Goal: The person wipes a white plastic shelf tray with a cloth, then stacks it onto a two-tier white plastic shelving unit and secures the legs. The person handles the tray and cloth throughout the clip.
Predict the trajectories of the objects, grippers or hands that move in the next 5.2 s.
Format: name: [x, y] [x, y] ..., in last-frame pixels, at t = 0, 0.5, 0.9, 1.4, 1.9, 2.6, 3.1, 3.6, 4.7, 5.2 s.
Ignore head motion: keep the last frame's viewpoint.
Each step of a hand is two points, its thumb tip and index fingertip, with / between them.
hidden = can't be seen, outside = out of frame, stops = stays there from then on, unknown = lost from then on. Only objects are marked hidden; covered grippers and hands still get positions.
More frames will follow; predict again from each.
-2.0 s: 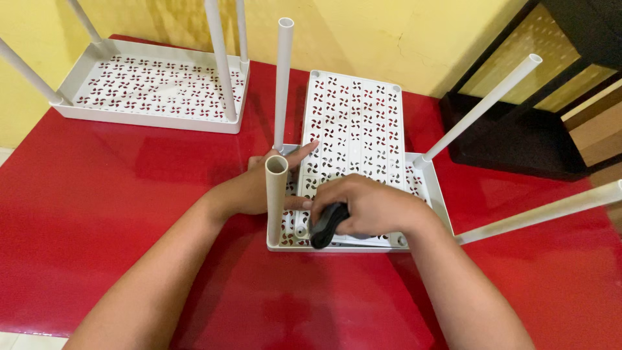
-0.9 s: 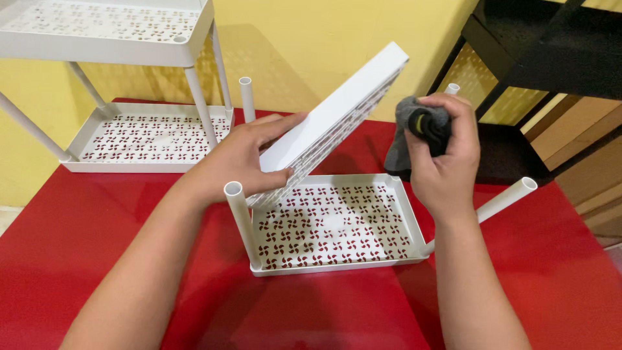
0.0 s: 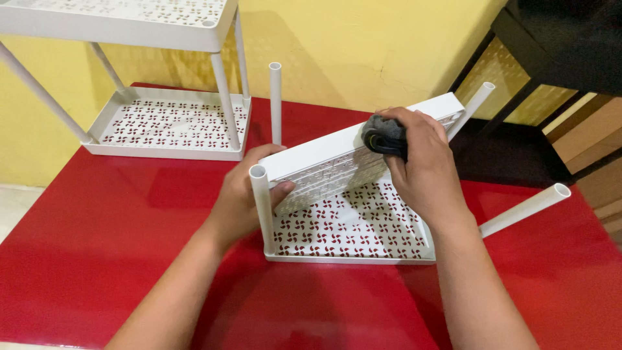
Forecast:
dark grey cleaning cloth: [386, 136] [276, 164] [283, 167] [291, 167] [297, 164] [323, 163] [329, 154] [342, 145] [335, 154] [352, 145]
left hand: [297, 183]/[287, 150] [292, 185]/[281, 154] [288, 186]/[272, 155] [288, 180]/[270, 156] [291, 183]/[271, 157] [293, 186]/[270, 161] [294, 186]/[277, 159] [295, 185]/[273, 158] [295, 185]/[273, 160] [293, 191]/[276, 167]
right hand: [385, 150]/[384, 113] [293, 184]/[266, 155] [303, 179]/[273, 156] [309, 170]/[284, 155] [317, 165]/[292, 152] [342, 170]/[320, 156] [345, 156]/[326, 142] [358, 147]/[337, 134] [344, 155]/[327, 141] [359, 151]/[341, 129]

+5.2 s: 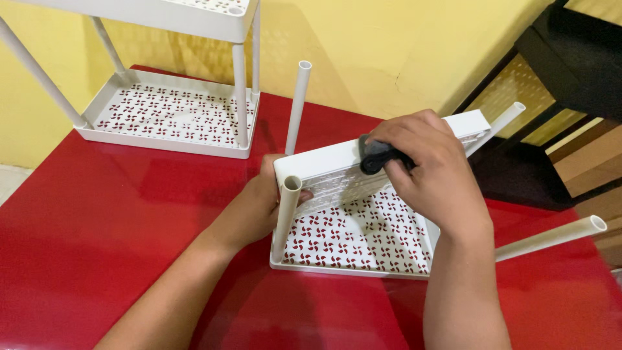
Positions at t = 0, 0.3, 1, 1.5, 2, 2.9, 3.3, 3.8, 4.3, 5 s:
white perforated plastic shelf tray: [374, 165] [379, 161] [369, 164] [370, 162] [373, 167] [372, 165] [374, 166] [375, 168] [385, 188] [358, 186]
dark grey cleaning cloth: [379, 155] [363, 156] [370, 158] [384, 156] [391, 156] [424, 141] [447, 130] [468, 119] [437, 146] [412, 153]
left hand: [307, 195]/[291, 168] [308, 197]/[291, 161] [305, 188]/[288, 155] [301, 189]/[280, 149] [305, 188]/[299, 156] [303, 189]/[299, 157] [303, 190]/[299, 158] [300, 198]/[304, 161] [307, 202]/[349, 205] [322, 214]/[324, 186]
right hand: [385, 161]/[370, 137] [375, 164]/[360, 142] [382, 166]/[366, 142] [394, 162]/[380, 141] [406, 160]/[387, 145] [436, 147]/[421, 130] [458, 137]/[447, 119] [469, 129]/[478, 104] [400, 138]/[437, 118] [402, 151]/[411, 140]

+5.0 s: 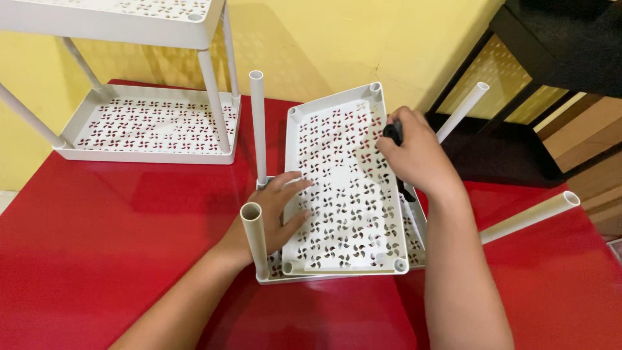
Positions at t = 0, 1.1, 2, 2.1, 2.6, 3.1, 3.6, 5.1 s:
white perforated plastic shelf tray: [342, 181] [329, 187] stops
dark grey cleaning cloth: [395, 141] [343, 143] [337, 133] [337, 137] [341, 143] [346, 152] [345, 146] [347, 158]
left hand: [307, 213]/[307, 184] [295, 220]/[304, 198] [295, 225]/[305, 198] [294, 225]/[304, 200] [295, 224]/[305, 199] stops
right hand: [384, 141]/[393, 128] [352, 158]/[346, 132] [348, 143]/[344, 126] [346, 149]/[342, 134] [354, 158]/[346, 144] [354, 161]/[351, 151] [349, 153]/[343, 138] [346, 161]/[348, 151]

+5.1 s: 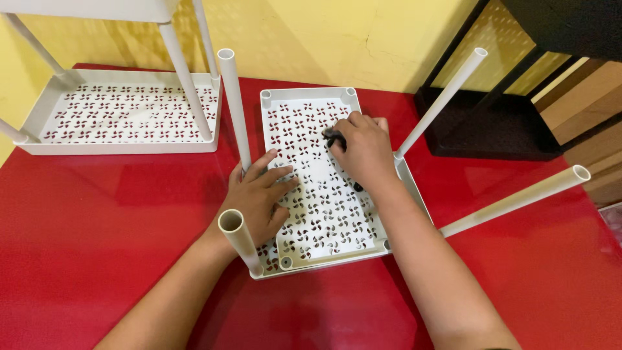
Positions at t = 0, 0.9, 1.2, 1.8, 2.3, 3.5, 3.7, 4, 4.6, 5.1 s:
dark grey cleaning cloth: [336, 140] [336, 144] [338, 140] [338, 156] [344, 155] [344, 163] [339, 160] [340, 158] [346, 186] [349, 184]
right hand: [335, 143]/[336, 133] [341, 157]/[335, 138] [347, 147]/[338, 131] [345, 163]/[339, 152] [354, 160]/[345, 150] [352, 167]/[344, 160] [344, 164]/[334, 153] [347, 164]/[341, 149] [349, 190]/[342, 177] [355, 186]/[349, 176]

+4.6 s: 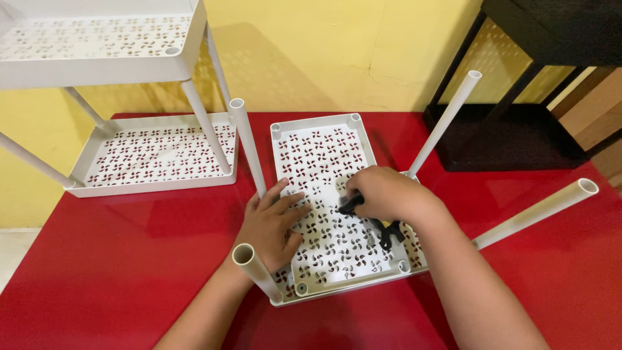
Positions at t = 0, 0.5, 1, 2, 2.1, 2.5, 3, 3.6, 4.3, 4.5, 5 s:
dark grey cleaning cloth: [360, 208] [362, 206] [367, 202] [359, 204] [361, 213] [360, 218] [368, 227] [372, 231] [357, 253] [343, 243] [351, 227]
right hand: [363, 212]/[355, 200] [368, 208]/[362, 199] [369, 204]/[364, 195] [362, 208]/[355, 198] [361, 218]/[352, 207] [362, 223]/[352, 213] [369, 229]/[360, 217] [371, 231]/[360, 219] [355, 256]/[345, 243] [341, 243]/[335, 233] [349, 224]/[349, 215]

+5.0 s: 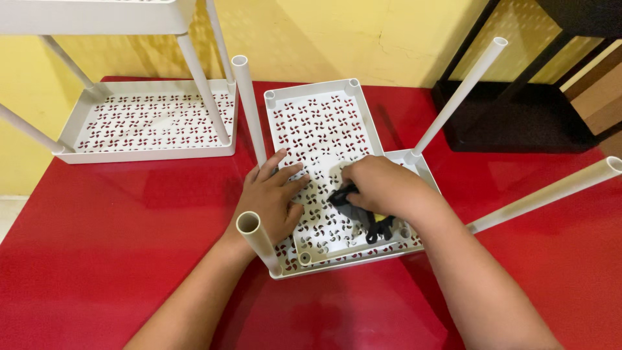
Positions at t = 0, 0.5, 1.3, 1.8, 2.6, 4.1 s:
dark grey cleaning cloth: [354, 204] [359, 198] [338, 177] [338, 195] [338, 205] [344, 189]
right hand: [353, 201]/[352, 191] [356, 191]/[357, 181] [341, 183]/[338, 167] [356, 203]/[335, 182] [358, 205]/[335, 199] [360, 199]/[343, 185]

